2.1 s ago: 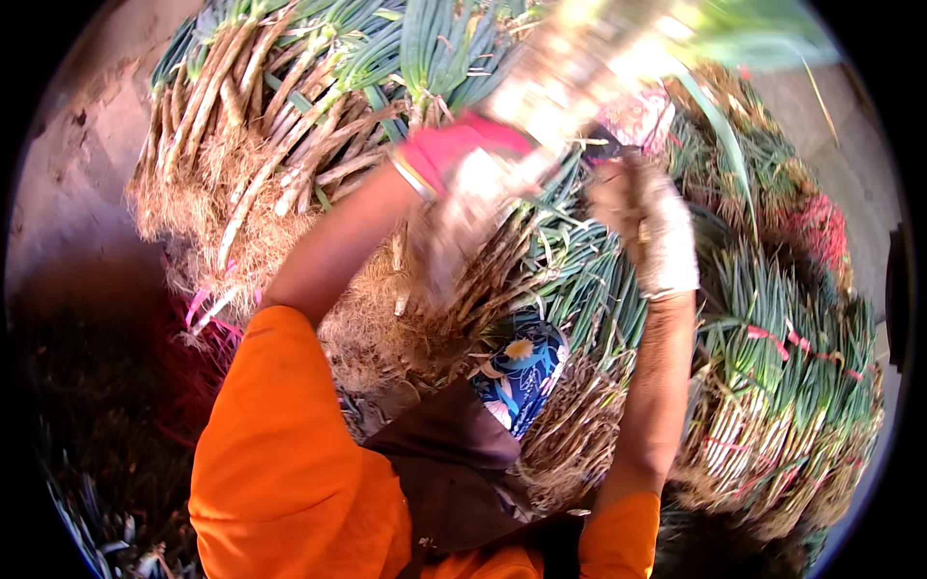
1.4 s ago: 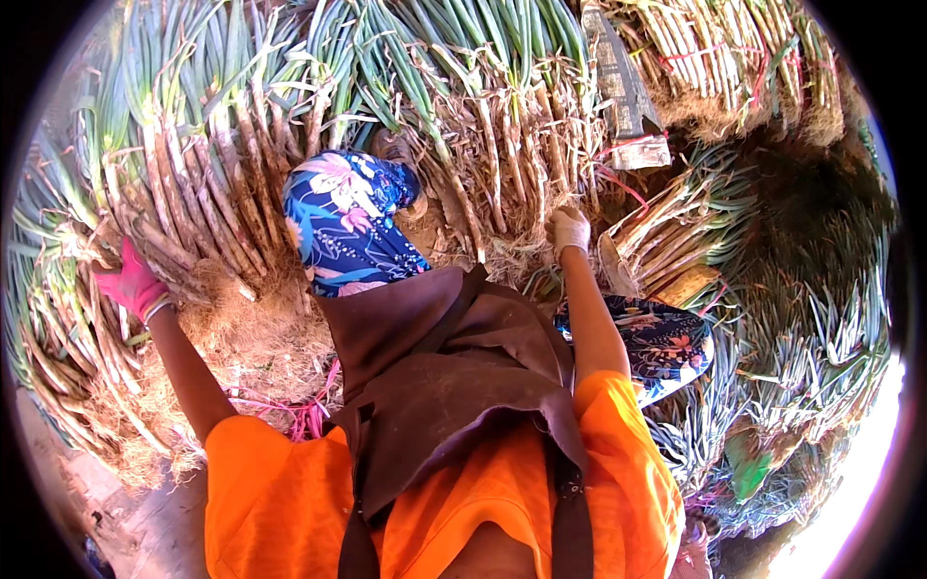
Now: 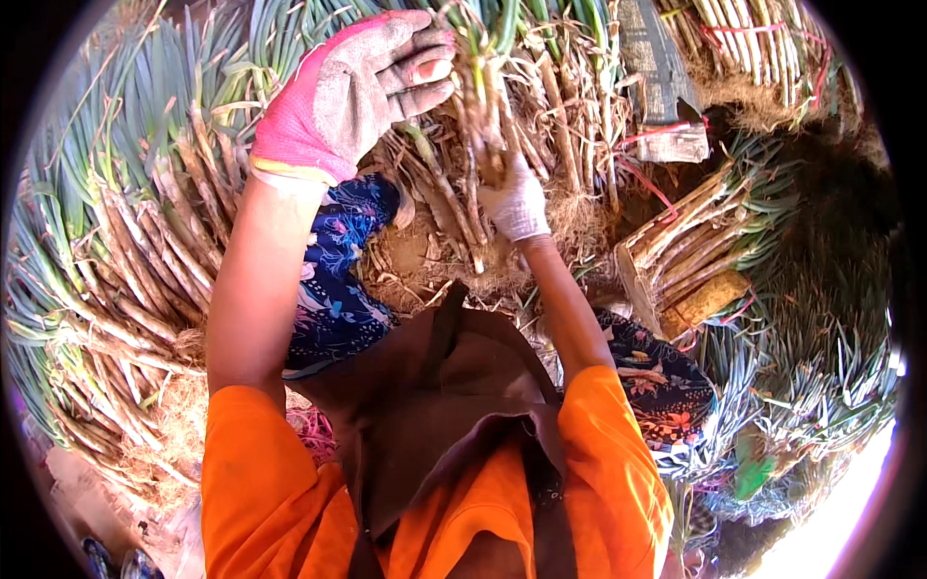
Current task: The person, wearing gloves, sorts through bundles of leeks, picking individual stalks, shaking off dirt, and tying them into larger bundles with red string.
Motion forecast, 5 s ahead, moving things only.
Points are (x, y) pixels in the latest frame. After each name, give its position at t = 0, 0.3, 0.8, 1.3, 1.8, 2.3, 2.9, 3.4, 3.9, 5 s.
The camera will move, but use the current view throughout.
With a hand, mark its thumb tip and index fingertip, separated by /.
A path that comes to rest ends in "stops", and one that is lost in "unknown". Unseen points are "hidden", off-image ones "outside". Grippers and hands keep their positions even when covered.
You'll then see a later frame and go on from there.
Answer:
bunch of thick leeks with roots: hidden hidden (502, 105) (489, 110) (439, 110) (402, 90) (416, 88) (422, 111) (426, 90) (381, 74)
few thin leeks: (485, 101) (472, 124) (471, 144) hidden hidden hidden hidden hidden hidden hidden
left hand: (384, 32)/(427, 27) (408, 28)/(444, 28) (415, 27)/(450, 30) (468, 111)/(463, 120) (440, 118)/(443, 129) (427, 95)/(435, 110) (429, 116)/(438, 123) (447, 119)/(460, 125) (432, 99)/(456, 105) (373, 64)/(420, 65)
right hand: (481, 188)/(497, 159) (474, 207)/(488, 187) (500, 167)/(521, 146) (491, 166)/(489, 148) (519, 179)/(514, 170) (501, 195)/(506, 184) (559, 168)/(576, 160) (503, 167)/(506, 161) (511, 125)/(521, 119) (575, 165)/(594, 154)

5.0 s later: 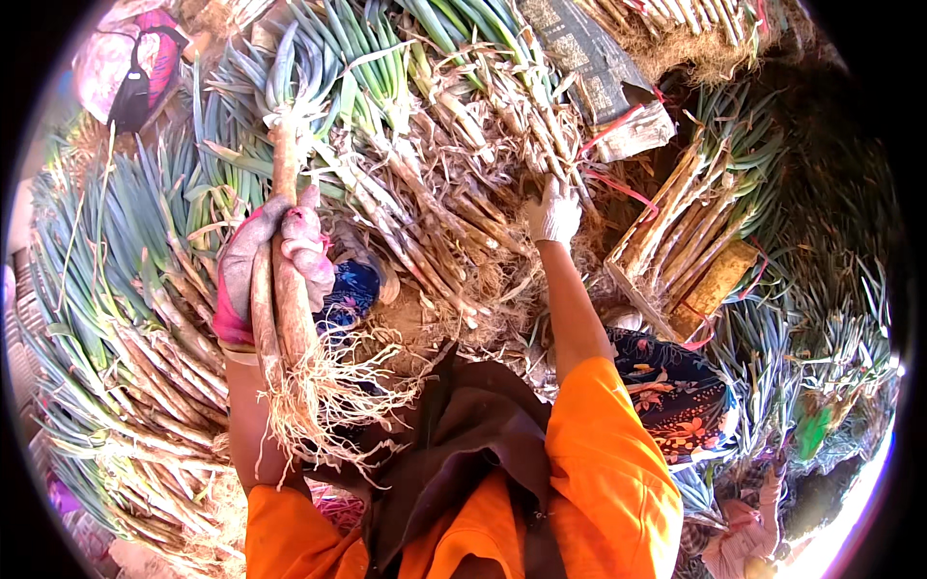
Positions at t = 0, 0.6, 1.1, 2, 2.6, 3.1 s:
bunch of thick leeks with roots: (285, 210) (373, 201) (341, 198) (189, 245) (210, 252) (231, 243)
left hand: (278, 201)/(315, 189) (400, 223)/(416, 218) (332, 195)/(384, 185) (180, 231)/(239, 194) (200, 216)/(270, 177) (211, 221)/(279, 175)
right hand: (539, 191)/(554, 173) (480, 213)/(476, 203) (518, 182)/(524, 176) (469, 219)/(496, 193) (453, 222)/(467, 214) (459, 213)/(449, 208)

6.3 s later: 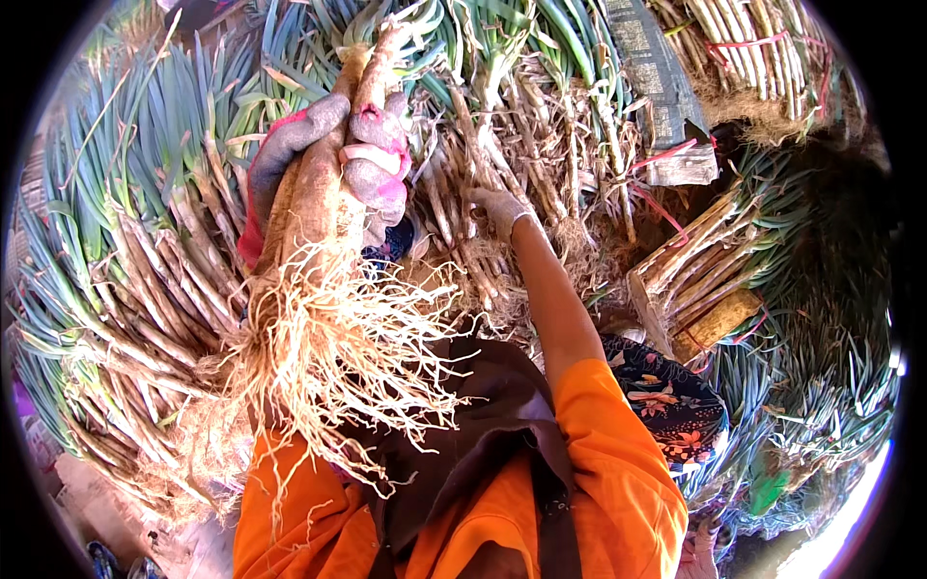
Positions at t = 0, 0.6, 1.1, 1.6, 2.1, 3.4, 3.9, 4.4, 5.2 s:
bunch of thick leeks with roots: hidden (366, 138) (349, 152) (352, 148) (356, 155) (478, 212) (431, 244) (82, 482) (123, 333)
thin leek stalks: (471, 138) (471, 135) (581, 108) (568, 125) hidden hidden hidden hidden hidden
right hand: (466, 198)/(469, 201) (462, 187)/(458, 189) (622, 149)/(638, 147) (546, 180)/(564, 174) (526, 190)/(545, 191) (521, 338)/(510, 299) (545, 320)/(522, 300) (530, 300)/(526, 292) (538, 257)/(554, 246)

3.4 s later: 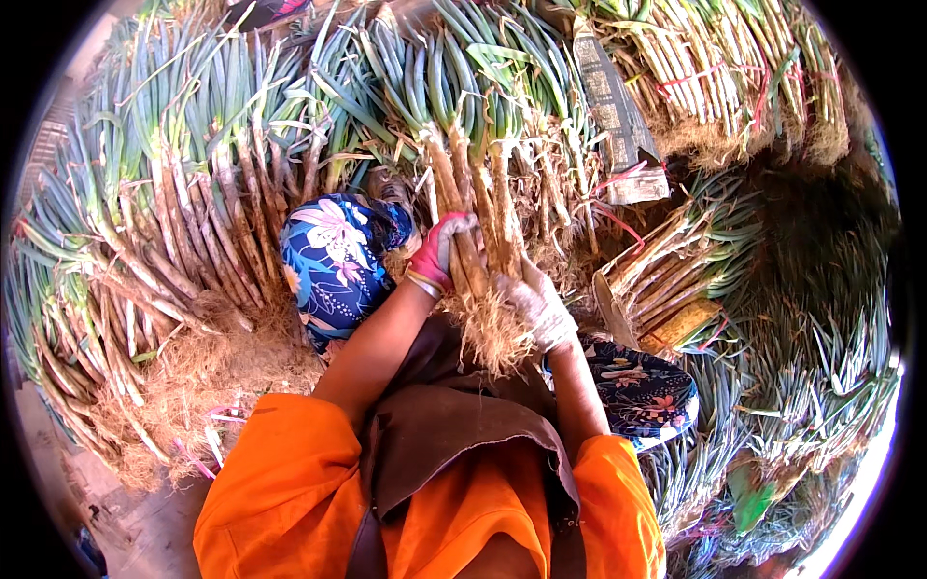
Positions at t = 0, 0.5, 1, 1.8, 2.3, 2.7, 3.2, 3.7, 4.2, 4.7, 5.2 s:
bunch of thick leeks with roots: (466, 195) (425, 190) (57, 303) (121, 275) (122, 262) stops
small bunch of leeks: hidden hidden hidden (485, 201) (485, 201) (491, 185) (494, 184) (517, 146) (511, 143) (335, 141) (307, 127)
left hand: (463, 222)/(472, 224) (451, 181)/(479, 176) (56, 335)/(71, 278) (100, 284)/(71, 310) (406, 65)/(418, 43) (445, 75)/(455, 77) (462, 92)/(467, 90) (476, 112)/(483, 107) (486, 122)/(491, 137) (377, 97)/(399, 95) (333, 59)/(371, 46)
right hand: (501, 274)/(491, 255) (519, 288)/(498, 278) (505, 298)/(501, 293) (512, 255)/(525, 249) (480, 258)/(491, 252) (496, 234)/(505, 233) (497, 253)/(513, 238) (559, 187)/(571, 187) (544, 177)/(553, 181) (514, 217)/(518, 214) (419, 200)/(453, 165)

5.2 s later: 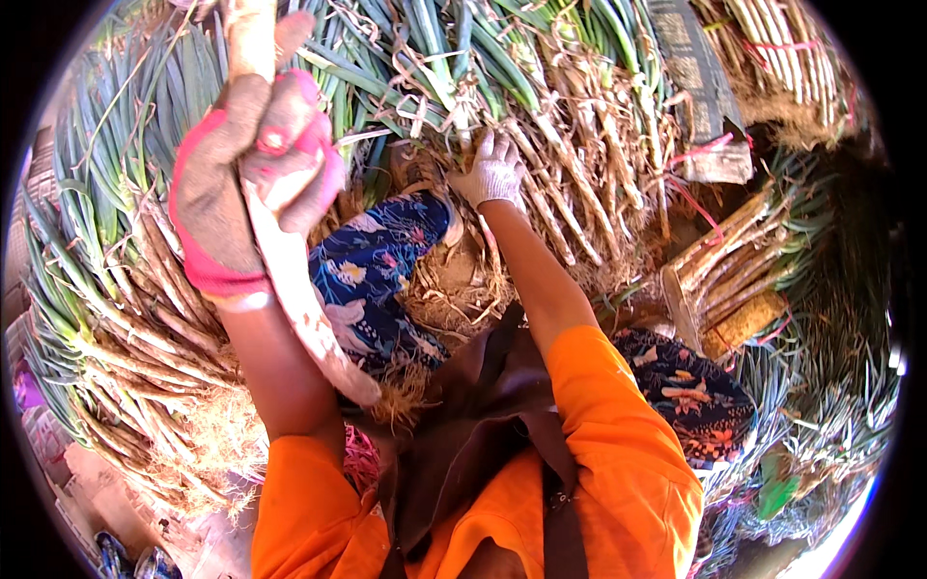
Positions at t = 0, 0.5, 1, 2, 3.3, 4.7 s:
small bunch of leeks: (258, 181) (240, 211) (224, 230) (280, 207) (305, 184) (446, 198)
single leek stalk: (466, 123) (548, 64) (553, 113) hidden hidden hidden
pair of leeks: hidden hidden hidden (607, 108) (613, 105) (561, 175)
left hand: (229, 90)/(316, 20) (237, 83)/(321, 22) (241, 86)/(323, 26) (305, 53)/(382, 12) (273, 65)/(357, 12) (450, 157)/(448, 154)
right hand: (455, 175)/(494, 128) (549, 87)/(556, 84) (503, 176)/(516, 146) (587, 121)/(617, 111) (606, 170)/(621, 172) (569, 243)/(563, 218)

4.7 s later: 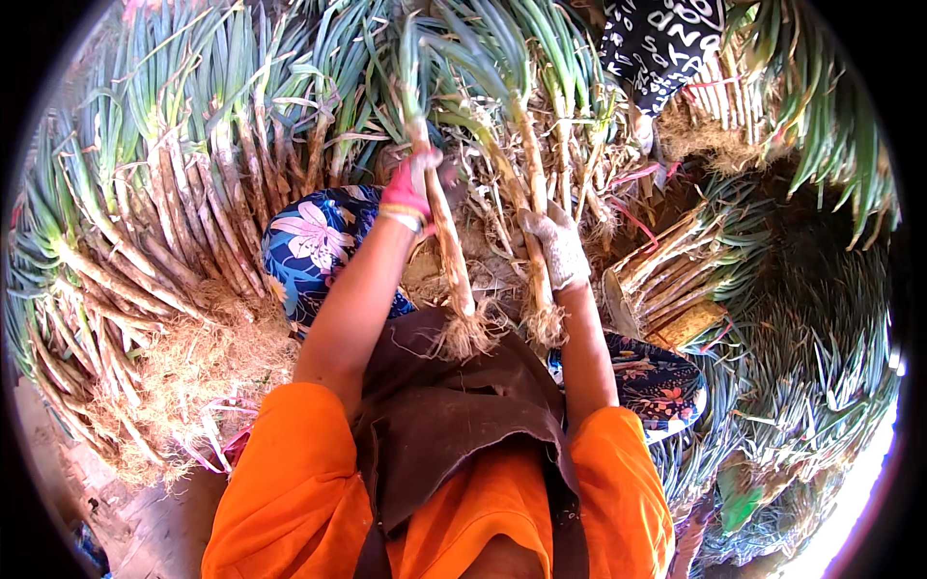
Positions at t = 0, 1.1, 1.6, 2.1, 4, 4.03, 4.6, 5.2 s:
small bunch of leeks: (430, 181) (261, 273) (268, 250) (279, 229) (358, 139) (359, 137) (348, 161) (242, 274)
left hand: (439, 151)/(435, 151) (255, 183)/(287, 187) (291, 194)/(322, 199) (286, 177)/(320, 177) (504, 154)/(525, 161) (505, 154)/(525, 161) (481, 158)/(504, 162) (228, 236)/(271, 216)
right hand: (524, 215)/(521, 203) (490, 295)/(486, 287) (473, 298)/(471, 289) (456, 300)/(451, 290) (468, 276)/(471, 268) (469, 276)/(470, 269) (455, 276)/(459, 267) (483, 291)/(482, 284)

